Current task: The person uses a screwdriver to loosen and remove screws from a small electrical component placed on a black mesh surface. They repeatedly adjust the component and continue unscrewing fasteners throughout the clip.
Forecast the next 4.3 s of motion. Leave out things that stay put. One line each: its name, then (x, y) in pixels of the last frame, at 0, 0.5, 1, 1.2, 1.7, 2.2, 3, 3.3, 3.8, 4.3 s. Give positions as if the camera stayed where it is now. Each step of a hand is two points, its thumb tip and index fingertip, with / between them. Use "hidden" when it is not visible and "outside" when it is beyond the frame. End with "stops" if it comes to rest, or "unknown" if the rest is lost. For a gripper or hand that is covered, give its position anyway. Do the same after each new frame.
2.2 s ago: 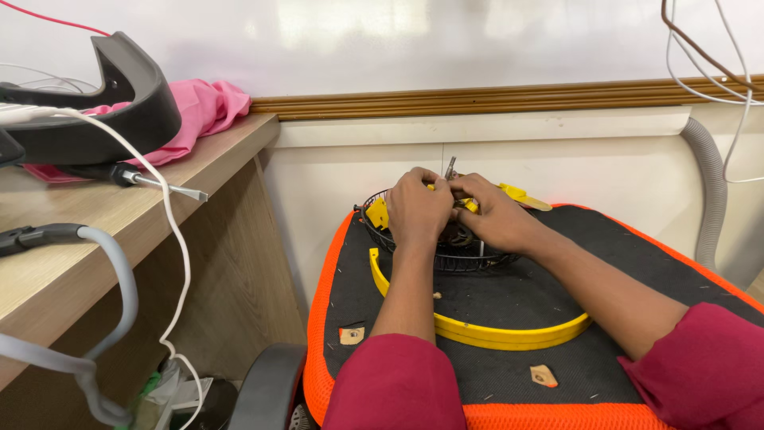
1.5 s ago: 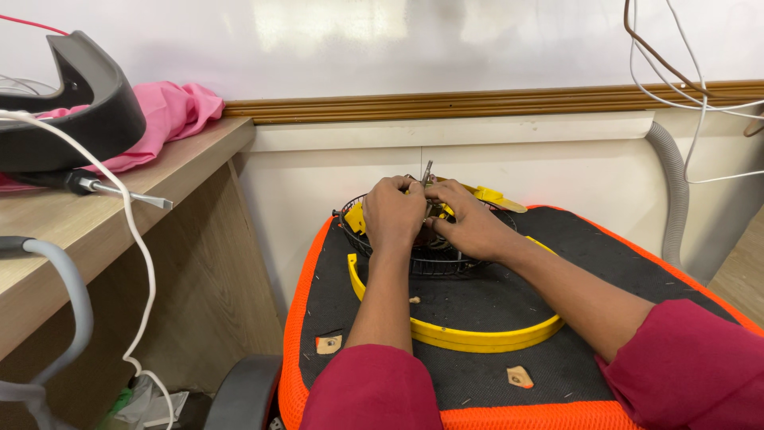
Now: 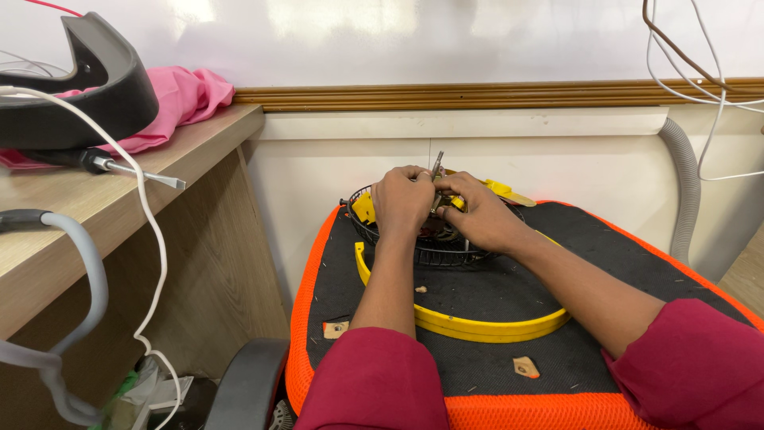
left hand: (424, 175)/(427, 175) (428, 176)/(423, 180) (425, 178)/(427, 182) (429, 180)/(423, 180) (430, 170)/(426, 182) (419, 156)/(426, 180) (429, 165)/(428, 181) (442, 174)/(424, 177) (437, 170)/(429, 183) (434, 170)/(430, 179)
right hand: (439, 214)/(433, 188) (443, 210)/(435, 189) (446, 208)/(437, 192) (447, 207)/(436, 190) (445, 205)/(436, 191) (449, 205)/(440, 193) stops

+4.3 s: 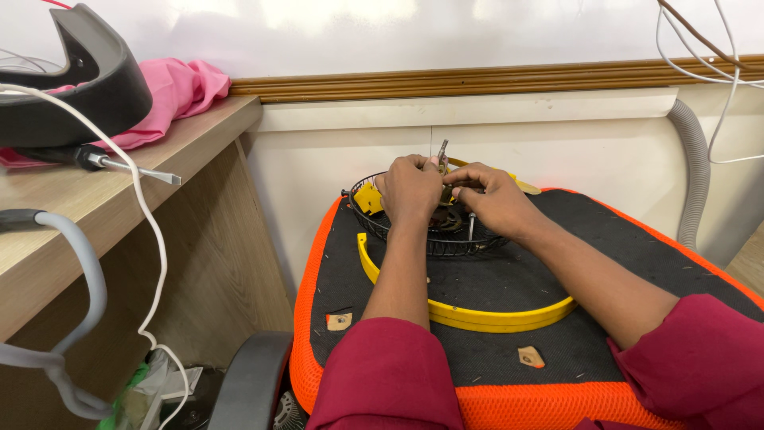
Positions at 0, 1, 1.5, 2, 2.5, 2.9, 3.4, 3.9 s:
brass fan motor with steel shaft: (445, 190) (448, 190) (448, 187) (464, 162) (461, 241) (463, 250) (474, 250) (474, 255)
left hand: (436, 160)/(432, 169) (438, 152)/(419, 151) (444, 157)/(429, 163) (459, 128)/(443, 129) (453, 220)/(451, 218) (456, 232)/(443, 230) (470, 230)/(459, 230) (470, 241)/(464, 235)
right hand: (456, 193)/(446, 184) (456, 190)/(446, 184) (458, 188)/(449, 182) (477, 169)/(469, 153) (467, 259)/(460, 239) (465, 277)/(459, 252) (476, 248)/(466, 243) (478, 261)/(469, 255)

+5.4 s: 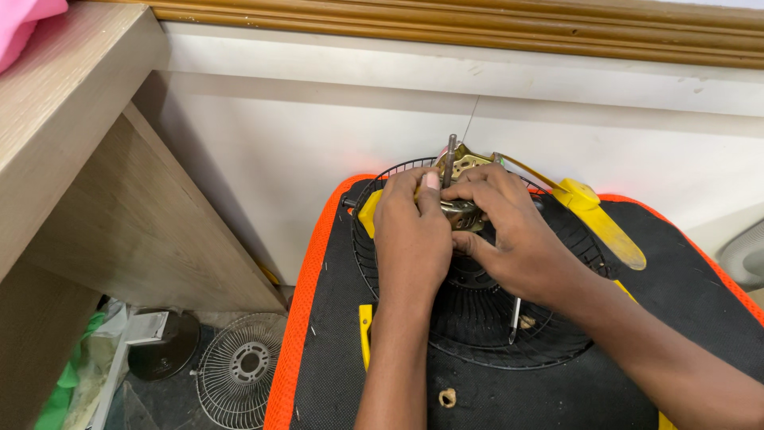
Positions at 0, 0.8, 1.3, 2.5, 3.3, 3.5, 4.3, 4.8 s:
brass fan motor with steel shaft: (457, 213) (445, 211) (444, 207) (464, 165) (494, 111) (478, 170) (430, 192) (450, 183)
left hand: (426, 179)/(431, 177) (422, 168)/(414, 174) (423, 175)/(421, 178) (442, 125)/(441, 127) (474, 55)/(475, 56) (456, 140)/(460, 136) (409, 163)/(412, 166) (434, 151)/(432, 153)
right hand: (448, 240)/(446, 196) (435, 241)/(432, 194) (439, 239)/(434, 193) (475, 207)/(461, 147) (505, 168)/(497, 91) (498, 223)/(479, 155) (446, 230)/(427, 180) (466, 223)/(453, 169)

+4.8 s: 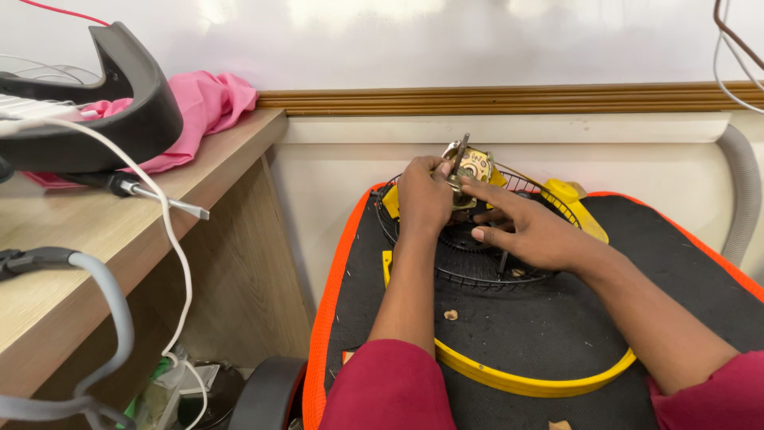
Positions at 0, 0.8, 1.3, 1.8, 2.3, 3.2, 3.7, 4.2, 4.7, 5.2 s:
right hand: (476, 236)/(462, 181) (473, 212)/(458, 171) (458, 214)/(446, 182) (462, 215)/(451, 184) (460, 219)/(449, 185) (464, 217)/(453, 190) stops

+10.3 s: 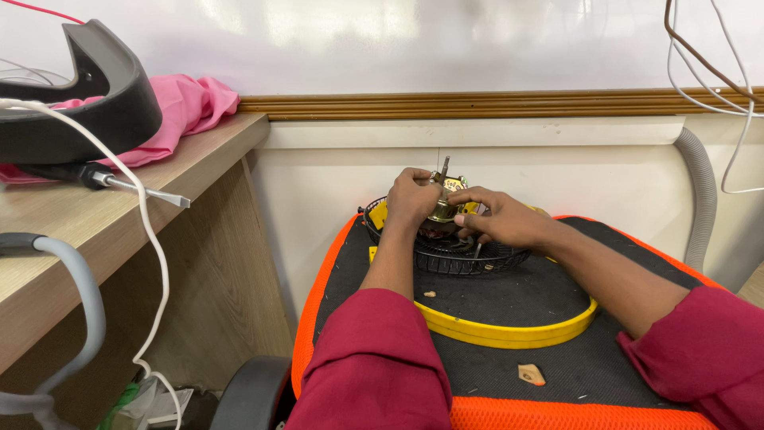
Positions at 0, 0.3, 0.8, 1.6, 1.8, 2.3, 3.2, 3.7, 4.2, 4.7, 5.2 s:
left hand: (437, 183)/(426, 177) (413, 173)/(420, 170) (419, 167)/(424, 175) (421, 161)/(427, 175) (420, 161)/(426, 175) (422, 164)/(430, 179) (422, 164)/(431, 178) (425, 170)/(432, 178) (443, 179)/(439, 184) (445, 186)/(445, 189) (449, 186)/(442, 188)
right hand: (461, 219)/(452, 204) (442, 173)/(448, 178) (434, 186)/(434, 190) (433, 181)/(439, 186) (432, 181)/(436, 188) (434, 182)/(437, 184) (436, 184)/(440, 190) (439, 186)/(442, 174) (449, 227)/(442, 199) stops

